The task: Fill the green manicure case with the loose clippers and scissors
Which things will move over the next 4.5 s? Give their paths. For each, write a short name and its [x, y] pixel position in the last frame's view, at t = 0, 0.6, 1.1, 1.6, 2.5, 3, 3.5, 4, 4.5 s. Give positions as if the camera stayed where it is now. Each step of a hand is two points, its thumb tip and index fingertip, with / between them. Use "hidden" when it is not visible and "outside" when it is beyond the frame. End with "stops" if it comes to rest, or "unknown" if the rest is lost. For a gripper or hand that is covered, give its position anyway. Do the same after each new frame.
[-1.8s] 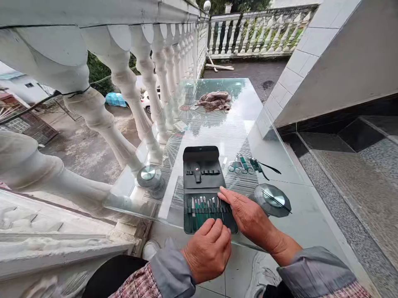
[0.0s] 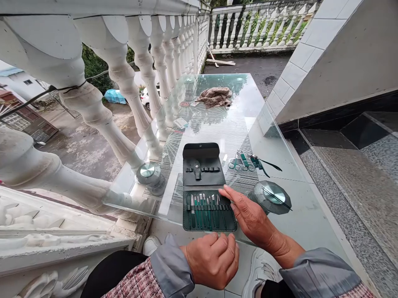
slim metal manicure pick: [272, 193] [272, 193] [272, 193] [272, 193] [267, 191] [258, 189] [229, 200] [225, 194] [226, 195]
left hand: [237, 266]/[240, 249] [235, 268]/[238, 250] [231, 258]/[235, 242] [237, 264]/[241, 246] [240, 266]/[245, 250] [240, 265]/[244, 250] [240, 263]/[244, 247] [239, 258]/[244, 241] [238, 257]/[244, 241]
right hand: [235, 206]/[226, 187] [233, 220]/[216, 205] [236, 214]/[224, 197] [276, 186]/[287, 166] [274, 192]/[275, 198] [260, 189]/[259, 188] [227, 193]/[230, 191] [221, 183]/[224, 186] [224, 185]/[226, 187]

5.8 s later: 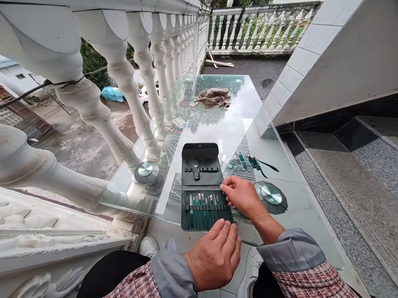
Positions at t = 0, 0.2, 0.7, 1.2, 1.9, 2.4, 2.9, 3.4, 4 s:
green manicure case: [203, 187] [203, 187] [200, 189] [200, 190] [200, 191] [199, 191] [200, 191] [203, 193] [210, 200]
slim metal manicure pick: [223, 195] [223, 195] [226, 197] [224, 197] [224, 200] [222, 199] [221, 200] [223, 207] [229, 223]
left hand: [236, 257]/[242, 239] [236, 257]/[242, 239] [236, 258]/[242, 240] [238, 258]/[243, 240] [237, 258]/[242, 240] [237, 258]/[242, 240] [236, 259]/[242, 241] [237, 268]/[239, 252] [240, 284]/[245, 268]
right hand: [221, 187]/[222, 189] [220, 187]/[221, 188] [224, 188]/[227, 190] [224, 186]/[227, 189] [222, 190]/[225, 191] [219, 190]/[219, 191] [221, 190]/[225, 195] [222, 197]/[231, 204] [226, 210]/[239, 220]

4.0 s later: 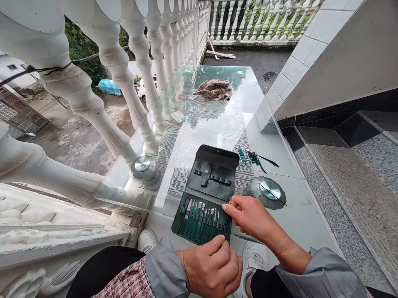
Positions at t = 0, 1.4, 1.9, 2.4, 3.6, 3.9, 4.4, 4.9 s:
left hand: [236, 279]/[242, 263] [220, 253]/[223, 242] [219, 250]/[222, 242] [220, 250]/[224, 241] [220, 240]/[216, 238] [220, 241]/[216, 240] [221, 241]/[224, 235] [221, 240]/[223, 234]
right hand: [224, 205]/[236, 216] [232, 204]/[231, 209] [228, 215]/[231, 219] unknown

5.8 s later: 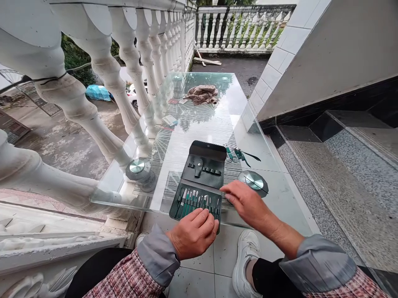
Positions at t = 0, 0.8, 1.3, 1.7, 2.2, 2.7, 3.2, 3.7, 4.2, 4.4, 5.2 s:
thin dark manicure stick: [257, 185] [251, 183] [230, 188] [220, 191] [220, 192] [218, 191] [219, 202] [219, 211] stops
left hand: [215, 231]/[218, 225] [217, 237]/[223, 228] [218, 239]/[222, 229] stops
right hand: [230, 193]/[224, 193] [254, 181]/[253, 186] [229, 187]/[227, 178] [220, 189]/[219, 182] [220, 189]/[219, 183] [217, 188]/[214, 183] [217, 187]/[219, 190] [212, 192]/[214, 197] [218, 196]/[219, 202] [225, 191]/[219, 193] [228, 199]/[218, 204]

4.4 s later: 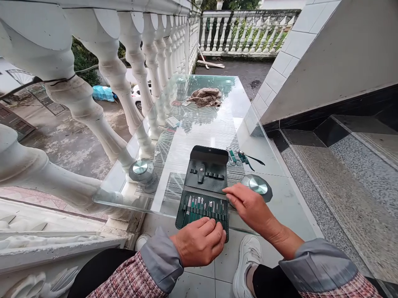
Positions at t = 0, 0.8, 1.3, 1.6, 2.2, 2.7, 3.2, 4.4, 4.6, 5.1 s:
green manicure case: [205, 191] [205, 190] [205, 191] [204, 191] [200, 188] [197, 185] stops
green-handled cuticle nippers: [250, 159] [250, 159] [250, 159] [250, 159] [250, 159] [250, 159] [250, 159] [206, 174] [196, 181] [198, 173]
left hand: [222, 244]/[226, 236] [223, 245]/[227, 237] [223, 249]/[228, 240] [227, 273]/[229, 263] [223, 249]/[228, 238] [223, 240]/[227, 230] [228, 236]/[228, 228] [212, 194]/[198, 165] [208, 186]/[201, 169] [202, 172]/[202, 167]
right hand: [229, 195]/[223, 197] [231, 204]/[221, 208] [229, 201]/[219, 202] [233, 193]/[227, 194] [227, 193]/[219, 192] [219, 183]/[213, 186] [233, 169]/[230, 164] [221, 181]/[220, 184] [209, 189]/[208, 194] [209, 182]/[206, 182]

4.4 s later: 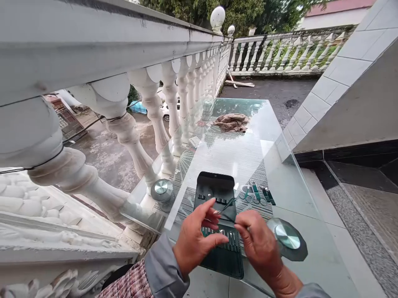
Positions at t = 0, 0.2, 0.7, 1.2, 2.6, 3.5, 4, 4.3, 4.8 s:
green-handled cuticle nippers: [225, 212] [214, 218] [217, 207] [220, 208] [231, 204] [230, 204] [229, 202] stops
left hand: [230, 241]/[217, 203] [226, 231]/[220, 208] [221, 211]/[222, 203] [225, 208]/[229, 206] [225, 224]/[226, 220] [226, 222]/[227, 219] [224, 220]/[226, 215] [224, 222]/[226, 223] [223, 223]/[223, 226]
right hand: [240, 225]/[240, 228] [227, 231]/[226, 236] [228, 221]/[225, 221] [230, 228]/[231, 215] [240, 221]/[240, 215] [244, 218]/[240, 217] [243, 216]/[240, 217] [241, 214]/[241, 216] [242, 216]/[244, 222]

